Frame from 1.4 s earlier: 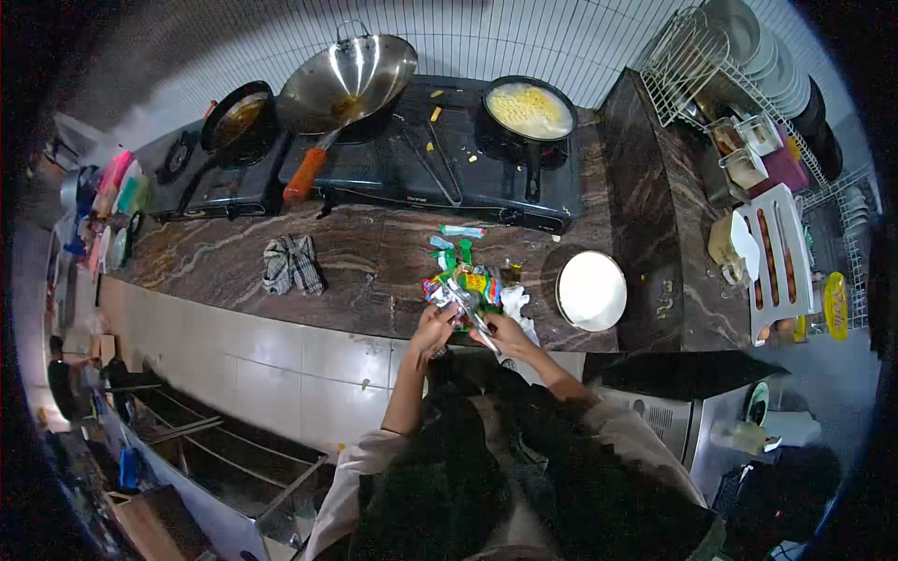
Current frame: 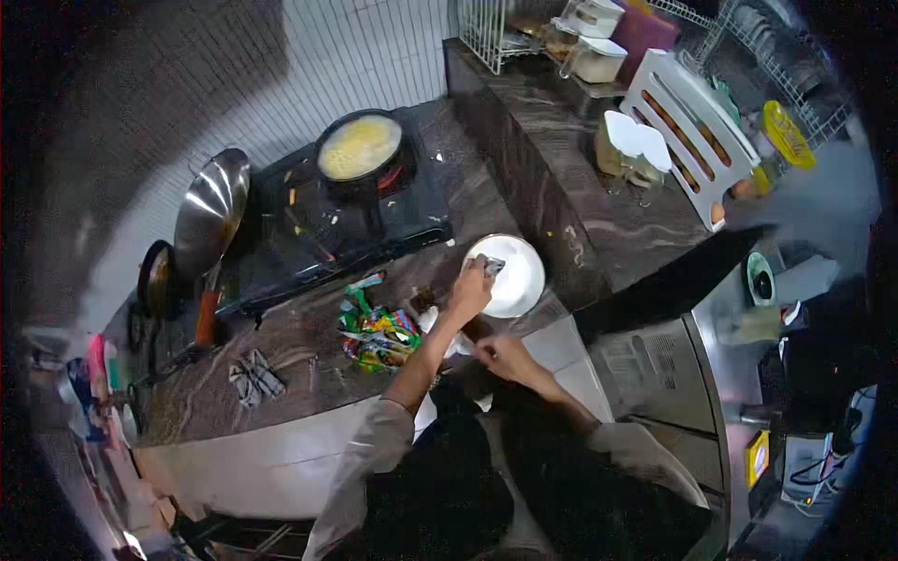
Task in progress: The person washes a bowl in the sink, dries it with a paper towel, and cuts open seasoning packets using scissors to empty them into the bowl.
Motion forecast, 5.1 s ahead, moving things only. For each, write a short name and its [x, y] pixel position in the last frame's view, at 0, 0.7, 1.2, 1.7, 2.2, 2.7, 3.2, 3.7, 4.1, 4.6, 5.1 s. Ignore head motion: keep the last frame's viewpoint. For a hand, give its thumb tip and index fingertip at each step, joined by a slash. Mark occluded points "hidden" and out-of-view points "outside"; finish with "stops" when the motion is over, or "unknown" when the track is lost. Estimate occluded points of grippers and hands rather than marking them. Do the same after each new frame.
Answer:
silver foil seasoning packet: [491, 265] [511, 274] [507, 273] [507, 274] [511, 277] [505, 270] [511, 272] [511, 272] [514, 279] [509, 273] [507, 269]
left hand: [484, 277]/[484, 263] [504, 283]/[506, 269] [499, 284]/[500, 270] [500, 279]/[499, 271] [506, 287]/[503, 281] [496, 274]/[489, 273] [499, 273]/[495, 277] [497, 269]/[497, 268] [500, 279]/[499, 275] [495, 272]/[497, 265] [505, 278]/[503, 267]
right hand: [478, 356]/[476, 349] [521, 275]/[517, 268] [520, 269]/[516, 264] [515, 279]/[514, 274] [528, 268]/[528, 266] [525, 274]/[528, 269] [527, 275]/[526, 269] [525, 275]/[525, 270] [527, 274]/[530, 270] [526, 275]/[529, 271] [519, 273]/[522, 271]

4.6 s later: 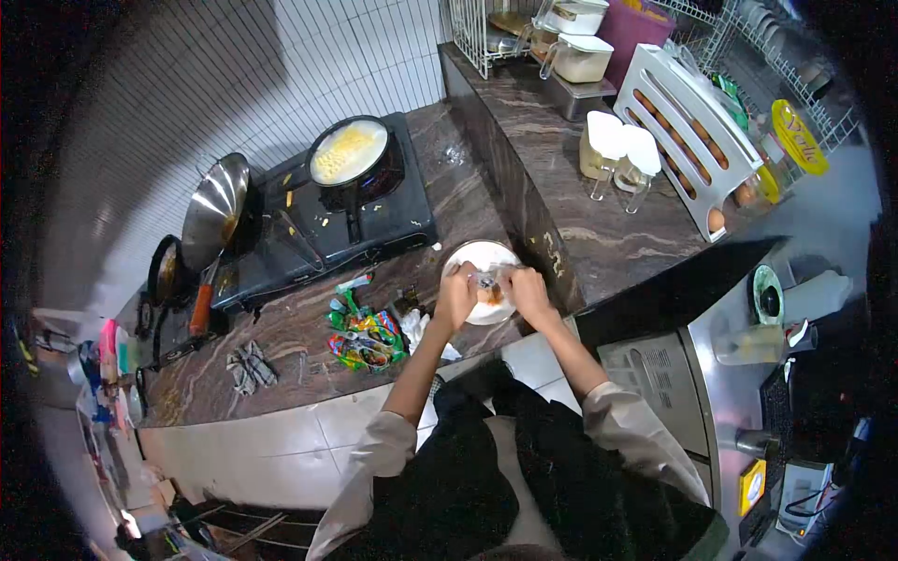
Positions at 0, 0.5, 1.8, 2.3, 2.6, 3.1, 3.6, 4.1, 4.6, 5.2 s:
silver foil seasoning packet: [487, 279] [484, 275] [486, 267] [481, 273] [419, 296] [331, 360] [339, 346] [331, 344] [322, 343] [322, 343]
clear sachet of oil and dark sauce: [407, 300] [407, 300] [407, 300] [407, 300] [407, 300] [407, 300] [405, 301] [385, 294] [369, 350] [368, 349]
left hand: [472, 277]/[474, 271] [480, 284]/[479, 273] [484, 282]/[483, 274] [476, 284]/[472, 262] [418, 300]/[398, 290] [330, 370]/[328, 370] [355, 352]/[338, 344] [350, 329]/[344, 322] [338, 349]/[345, 350] [352, 347]/[355, 351]
right hand: [505, 282]/[509, 278] [496, 280]/[499, 277] [498, 279]/[499, 277] [497, 278]/[495, 267] [460, 287]/[460, 284] [361, 342]/[365, 335] [399, 303]/[407, 290] [371, 305]/[386, 295] [376, 350]/[374, 335] [422, 336]/[424, 324]

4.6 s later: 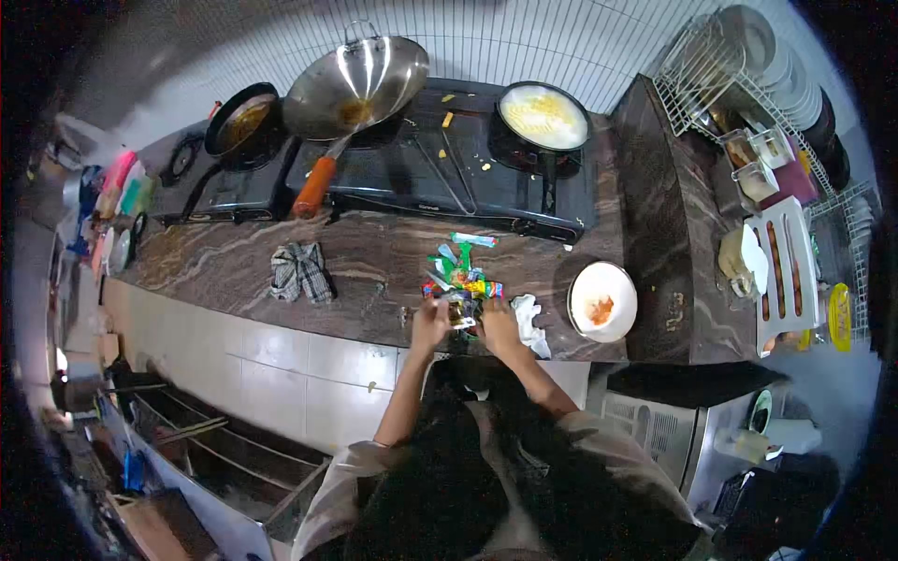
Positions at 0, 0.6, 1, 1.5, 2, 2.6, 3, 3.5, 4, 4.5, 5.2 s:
metal scissors: hidden [537, 321] [541, 301] [547, 296] [547, 296] [547, 296] [547, 296] [547, 296] hidden hidden hidden
clear sachet of oil and dark sauce: [464, 314] [461, 312] [476, 312] [489, 309] [490, 304] [489, 309] [490, 295] [487, 308] [474, 306] [470, 309] [495, 292]
left hand: [442, 301]/[444, 305] [455, 305]/[451, 309] [481, 303]/[480, 306] [476, 303]/[476, 305] [486, 311]/[476, 295] [475, 312]/[472, 306] [488, 293]/[488, 285] [492, 303]/[490, 296] [462, 306]/[461, 305] [456, 307]/[458, 303] [493, 299]/[496, 287]
right hand: [478, 318]/[486, 303] [540, 327]/[546, 316] [536, 316]/[546, 306] [511, 309]/[515, 301] [508, 309]/[508, 304] [510, 313]/[509, 308] [492, 308]/[494, 305] [502, 306]/[506, 299] [494, 297]/[496, 294] [500, 309]/[507, 296] [507, 301]/[511, 293]

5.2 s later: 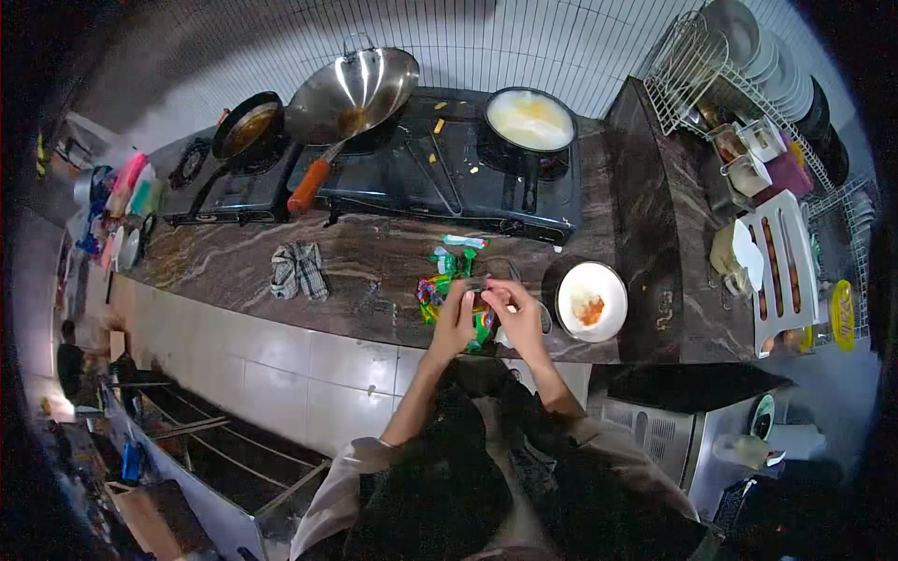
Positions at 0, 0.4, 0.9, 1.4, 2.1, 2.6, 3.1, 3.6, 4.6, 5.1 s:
metal scissors: hidden hidden [526, 306] [512, 300] [473, 281] [500, 306] [496, 313] [500, 311] [479, 309] [480, 307]
clear sachet of oil and dark sauce: [477, 288] [479, 289] [472, 292] [474, 288] [468, 297] [470, 291] [470, 293] [471, 291] [456, 291] [456, 292]
left hand: [473, 292]/[476, 282] [471, 298]/[473, 286] [464, 297]/[469, 284] [472, 299]/[472, 296] [472, 296]/[471, 288] [462, 290]/[465, 276] [467, 297]/[469, 283] [465, 296]/[464, 283] [455, 292]/[452, 287] [454, 293]/[450, 284]
right hand: [487, 295]/[491, 288] [502, 289]/[501, 288] [528, 325]/[539, 326] [501, 309]/[511, 301] [488, 307]/[496, 299] [509, 333]/[528, 307] [505, 340]/[525, 317] [505, 341]/[532, 324] [485, 344]/[513, 319] [481, 340]/[509, 313]

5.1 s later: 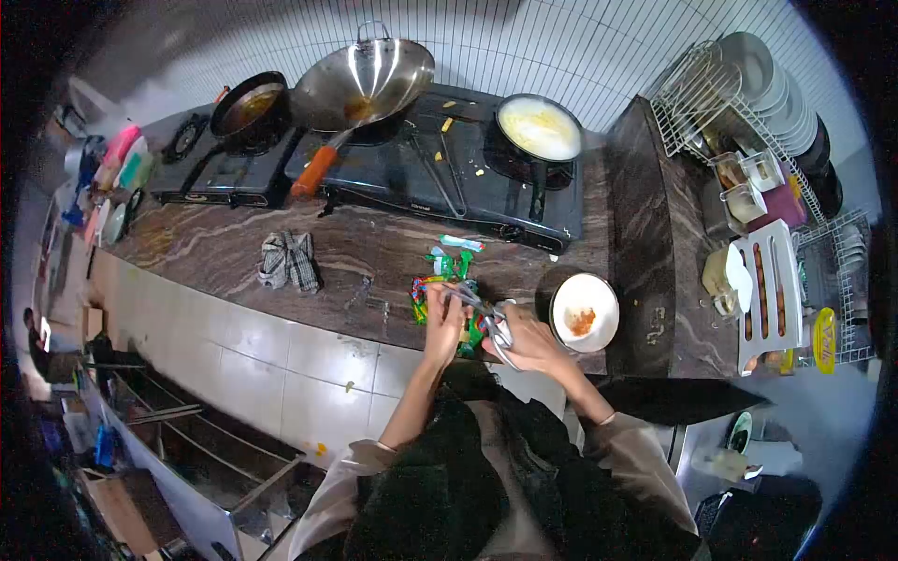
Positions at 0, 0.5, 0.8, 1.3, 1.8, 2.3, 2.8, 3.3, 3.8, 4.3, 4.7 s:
metal scissors: [483, 311] [479, 310] [480, 308] [477, 304] [474, 301] [499, 297] [598, 314] [608, 316] [605, 312] [614, 316] [629, 324]
clear sachet of oil and dark sauce: [457, 295] [456, 295] [456, 293] [456, 294] [452, 291] [477, 287] [580, 302] [592, 304] stops
left hand: [455, 295]/[452, 286] [452, 293]/[445, 289] [451, 293]/[444, 287] [450, 292]/[449, 283] [443, 286]/[439, 278] [471, 280]/[469, 269] [581, 295]/[583, 284] [593, 298]/[595, 293] [600, 298]/[605, 294] [592, 292]/[598, 287] [589, 288]/[588, 290]
right hand: [481, 344]/[509, 319] [480, 342]/[507, 318] [477, 341]/[506, 316] [476, 338]/[507, 306] [472, 335]/[501, 302] [498, 329]/[526, 310] [588, 339]/[604, 333] [600, 339]/[610, 338] [595, 332]/[601, 332] [604, 330]/[612, 333] [619, 328]/[621, 339]

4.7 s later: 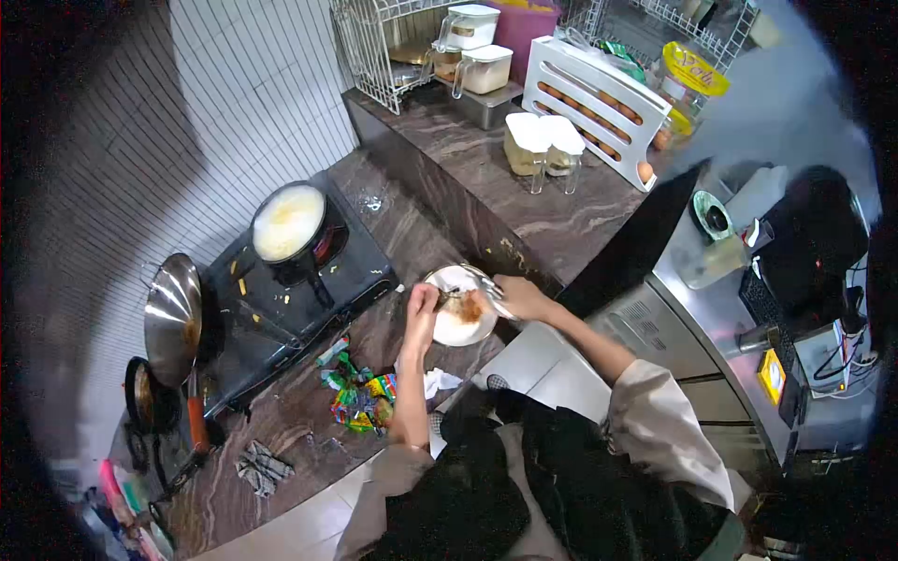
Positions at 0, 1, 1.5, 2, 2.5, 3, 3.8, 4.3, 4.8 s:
metal scissors: [487, 285] [402, 356] stops
clear sachet of oil and dark sauce: [446, 296] [443, 302] [424, 303] [423, 305] [421, 305] [422, 306] [423, 306] [423, 307] [428, 301]
left hand: [433, 291]/[435, 292] [440, 306]/[438, 308] stops
right hand: [478, 300]/[498, 297] [469, 298]/[471, 297] [462, 287]/[467, 287] [453, 291]/[453, 281] [453, 280]/[450, 272] [444, 269]/[435, 251] [439, 275]/[428, 254] [436, 273]/[427, 259] [383, 331]/[382, 327]

